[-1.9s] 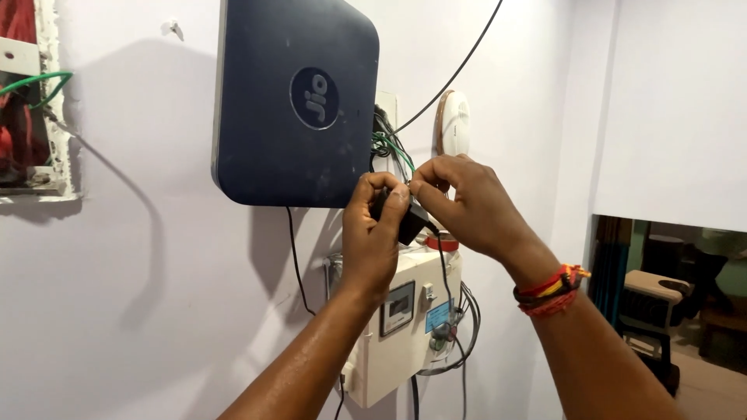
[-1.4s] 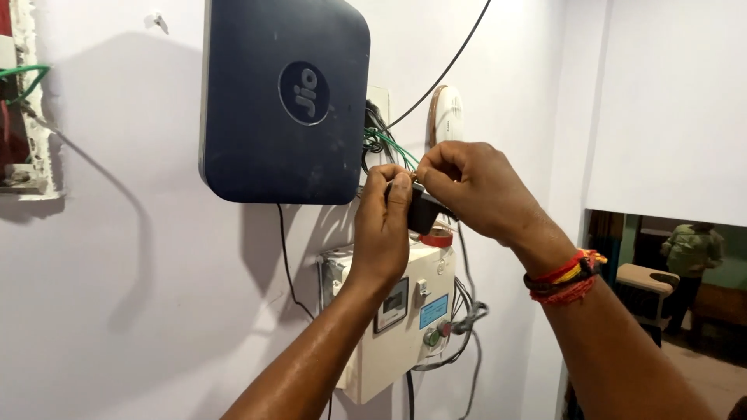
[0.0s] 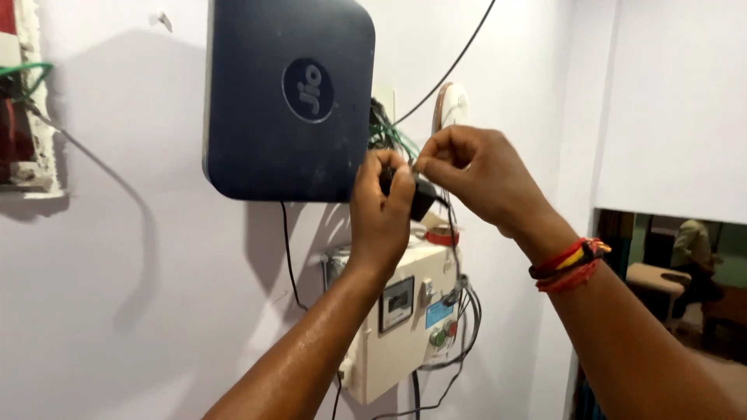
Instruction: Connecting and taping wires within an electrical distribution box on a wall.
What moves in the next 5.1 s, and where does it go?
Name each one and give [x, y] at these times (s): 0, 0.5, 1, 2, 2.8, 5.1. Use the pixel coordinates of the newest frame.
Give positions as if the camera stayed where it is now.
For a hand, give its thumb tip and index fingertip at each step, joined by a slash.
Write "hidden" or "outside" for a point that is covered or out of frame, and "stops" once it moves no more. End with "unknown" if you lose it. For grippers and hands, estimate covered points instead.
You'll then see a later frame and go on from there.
green wires: [398, 140] hidden hidden [387, 131] [392, 133] [427, 168]
left hand: [405, 166]/[405, 165] [400, 90]/[401, 97] [416, 140]/[409, 139] [408, 152]/[415, 156] [413, 157]/[409, 157] [422, 163]/[416, 167]

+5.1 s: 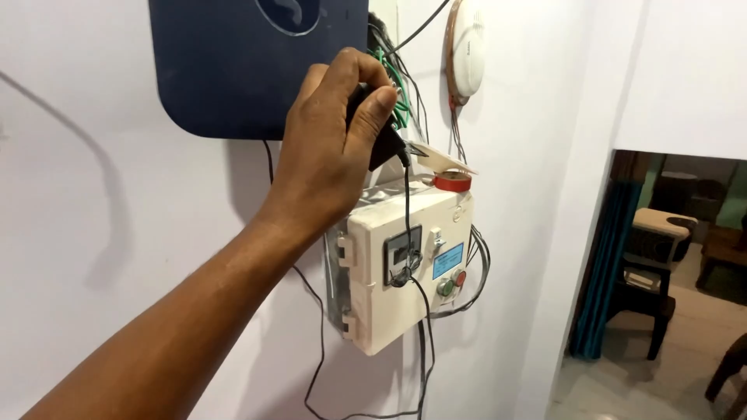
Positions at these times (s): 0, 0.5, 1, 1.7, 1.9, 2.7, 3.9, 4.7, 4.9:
black power adapter: [384, 140] [384, 135] [390, 115] [381, 165] [385, 162] [378, 160] [391, 151] stops
red-handled pliers: hidden hidden outside [447, 163] [454, 156] [454, 141] [476, 169] [451, 161] [454, 159]
green wires: [399, 99] [402, 108] [390, 99] [373, 86] [374, 80] [356, 76] [384, 82] [381, 74] [378, 73]
left hand: [393, 92]/[388, 99] [397, 77]/[394, 92] [386, 78]/[388, 110] [382, 107]/[389, 129] [384, 103]/[395, 123] [377, 106]/[378, 118] [397, 108]/[397, 115] [392, 106]/[392, 113] [389, 102]/[392, 112]

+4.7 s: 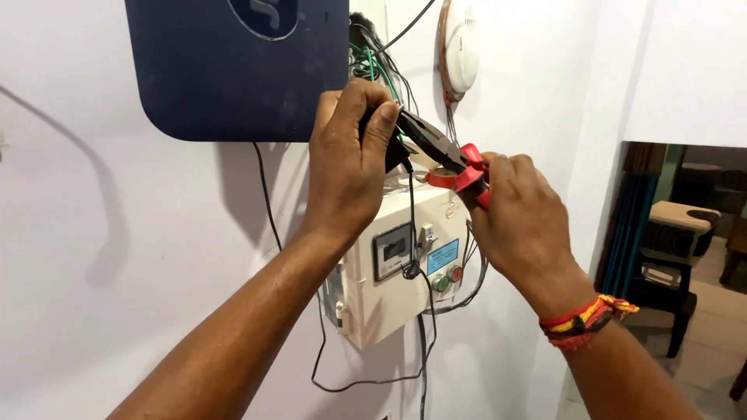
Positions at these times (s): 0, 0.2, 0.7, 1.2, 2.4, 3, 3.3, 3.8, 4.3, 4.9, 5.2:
black power adapter: [394, 149] [393, 148] [386, 142] [352, 172] [312, 201] [322, 187] [316, 188] [329, 176] [342, 170] [345, 171] [349, 174]
red-handled pliers: [455, 161] [458, 159] [453, 152] [469, 182] [317, 203] [344, 207] [341, 209] [356, 195] stops
green wires: [379, 70] [376, 69] [377, 72] [368, 96] [347, 118] [347, 115] [349, 115] [352, 101] [363, 100] stops
left hand: [391, 104]/[393, 111] [388, 100]/[393, 110] [382, 100]/[383, 108] [350, 141]/[350, 140] [339, 201]/[312, 166] [346, 181]/[325, 156] [339, 181]/[323, 156] [353, 163]/[343, 141] [345, 146]/[356, 138] [352, 148]/[359, 141] [352, 151]/[359, 144]
right hand: [477, 197]/[481, 156] [476, 172]/[485, 163] [458, 175]/[467, 197] [477, 190]/[492, 226] [387, 222]/[384, 194] [398, 222]/[395, 197] [397, 214]/[388, 198] [408, 193]/[404, 174] [457, 198]/[451, 177] [454, 192]/[453, 174] [468, 179]/[465, 166]

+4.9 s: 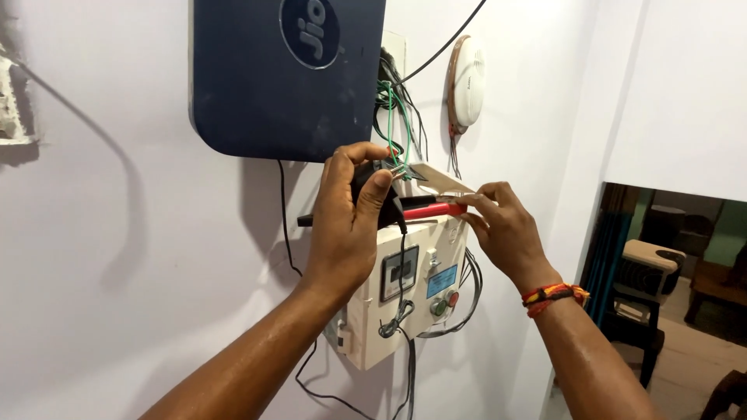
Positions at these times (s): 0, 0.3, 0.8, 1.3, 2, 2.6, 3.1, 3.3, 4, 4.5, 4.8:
black power adapter: [373, 190] [376, 193] [378, 196] [378, 201] [375, 198] [376, 196] [351, 222] [349, 221] [362, 193] [362, 188] [371, 197]
red tape roll: [454, 207] [458, 199] [457, 203] [483, 214] [470, 217] [470, 211] [443, 259] [435, 253] [440, 197] [427, 202] [442, 211]
cream plastic cover plate: [441, 180] [444, 178] [441, 189] [438, 195] [435, 195] [420, 193] stops
green wires: [399, 124] [398, 125] [397, 133] [397, 131] [397, 132] [394, 133] [386, 143] [385, 142] [385, 133] [385, 127] [393, 126]
left hand: [386, 170]/[387, 163] [384, 172]/[386, 165] [383, 175]/[384, 168] [384, 182]/[383, 171] [384, 180]/[378, 165] [402, 192]/[375, 164] [379, 214]/[355, 197] [378, 225]/[353, 199] [382, 211]/[397, 194] [399, 197]/[396, 192] [392, 187]/[394, 182]
right hand: [461, 216]/[461, 198] [474, 204]/[472, 192] [470, 209]/[472, 195] [495, 212]/[491, 199] [477, 191]/[459, 194] [483, 217]/[484, 194] [468, 275]/[466, 247] [451, 277]/[451, 247] [444, 221]/[449, 204] [431, 241]/[426, 215] [437, 241]/[447, 222]

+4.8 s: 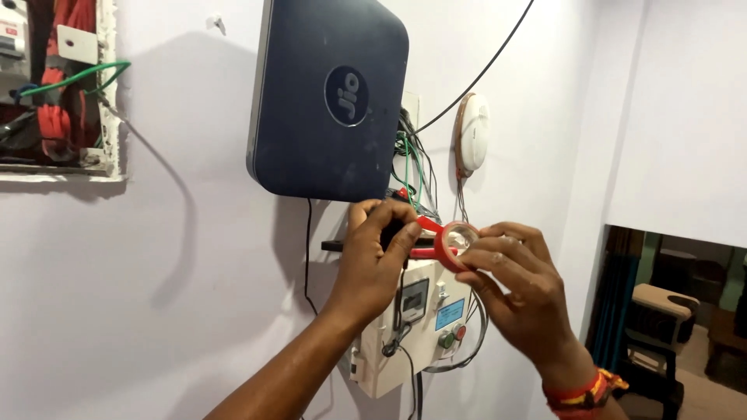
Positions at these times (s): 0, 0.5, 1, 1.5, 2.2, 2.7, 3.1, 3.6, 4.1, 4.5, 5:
black power adapter: [393, 232] [408, 229] [406, 227] [417, 223] [431, 221] [422, 225] [419, 216] stops
red tape roll: [459, 246] [450, 192] [451, 192] [464, 221] [468, 236] [459, 242] [453, 240] [455, 228] [457, 183] [449, 176] [445, 186]
green wires: [414, 171] [412, 158] [415, 159] [421, 160] [422, 154] [419, 159] [418, 162] stops
left hand: [413, 224]/[414, 219] [423, 234]/[414, 172] [416, 217]/[417, 207] [417, 205]/[420, 198] [434, 203]/[444, 191] [435, 214]/[433, 204] [435, 223]/[439, 210] [432, 220]/[435, 201] [435, 216]/[426, 192] [430, 213]/[415, 187] [430, 220]/[410, 192]
right hand: [454, 274]/[463, 256] [452, 219]/[455, 212] [466, 214]/[461, 211] [456, 242]/[474, 242] [459, 251]/[462, 204] [451, 253]/[446, 214] [455, 246]/[441, 225] [482, 223]/[456, 236] [458, 205]/[451, 194] [457, 183]/[443, 182] [444, 187]/[462, 180]

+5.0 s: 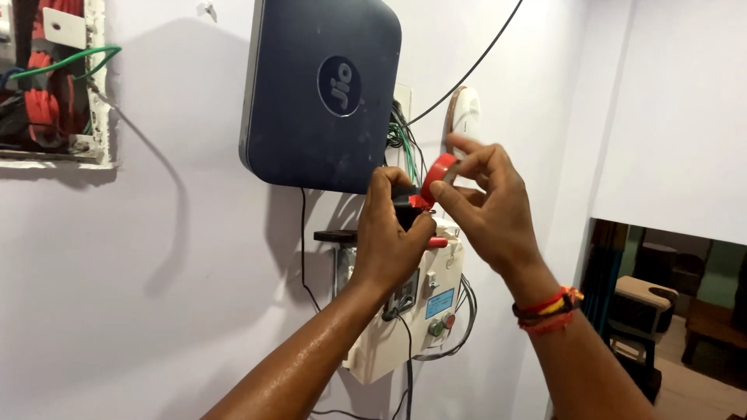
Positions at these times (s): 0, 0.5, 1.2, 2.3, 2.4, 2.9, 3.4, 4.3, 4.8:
black power adapter: [407, 209] [403, 210] [421, 203] [418, 202] [417, 202] [413, 204] [421, 200] [427, 212] [423, 215]
red tape roll: [440, 178] [447, 210] [458, 208] [451, 173] [453, 172] [454, 178] [455, 184] [466, 182] [453, 201]
left hand: [424, 213]/[403, 184] [416, 215]/[418, 191] [426, 204]/[431, 176] [428, 213]/[417, 181] [430, 211]/[417, 182] [424, 213]/[420, 181] [436, 206]/[423, 172] [436, 211]/[445, 176] [438, 203]/[435, 197]
right hand: [438, 179]/[457, 172] [457, 195]/[467, 195] [440, 226]/[453, 216] [484, 164]/[466, 151] [475, 184]/[462, 146] [448, 192]/[462, 143] [451, 206]/[465, 180] [467, 201]/[467, 179] [457, 210]/[453, 188]

